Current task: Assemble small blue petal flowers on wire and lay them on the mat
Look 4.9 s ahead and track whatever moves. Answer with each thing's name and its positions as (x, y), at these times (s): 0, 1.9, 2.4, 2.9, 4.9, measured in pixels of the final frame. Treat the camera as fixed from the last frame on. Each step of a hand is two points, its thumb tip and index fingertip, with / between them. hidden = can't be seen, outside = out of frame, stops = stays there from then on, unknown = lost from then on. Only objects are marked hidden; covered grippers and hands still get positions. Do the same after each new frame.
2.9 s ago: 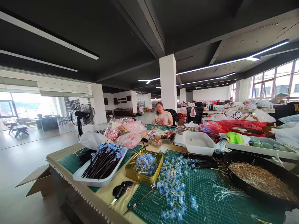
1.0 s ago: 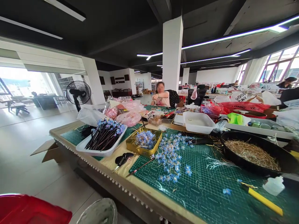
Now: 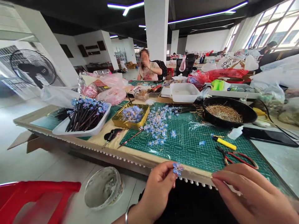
small blue petal flower on wire: (178, 169) (185, 180) (187, 179) (189, 178) (180, 177)
left hand: (179, 170)/(181, 167) (182, 184)/(188, 183) (188, 188)/(192, 185) (185, 181)/(185, 180) (180, 176)/(172, 173)

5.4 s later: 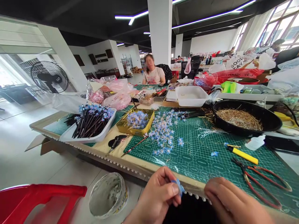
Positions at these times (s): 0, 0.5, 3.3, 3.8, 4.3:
small blue petal flower on wire: (179, 187) (169, 172) hidden (188, 190) (180, 190)
left hand: (181, 184)/(173, 181) (171, 175)/(167, 173) unknown
right hand: (209, 191)/(205, 193) (215, 213)/(199, 205) unknown

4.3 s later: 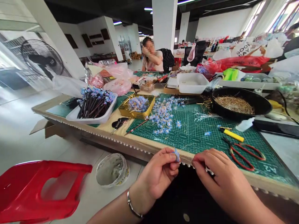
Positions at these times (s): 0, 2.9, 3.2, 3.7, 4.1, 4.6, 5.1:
small blue petal flower on wire: (177, 155) (184, 162) (191, 172) (188, 170) (184, 163) (190, 165) (192, 169)
left hand: (178, 157)/(172, 154) (181, 162)/(177, 171) (187, 175)/(189, 182) (191, 173)/(189, 186) (185, 165)/(187, 177) (193, 170)/(191, 184) (194, 173)/(192, 183)

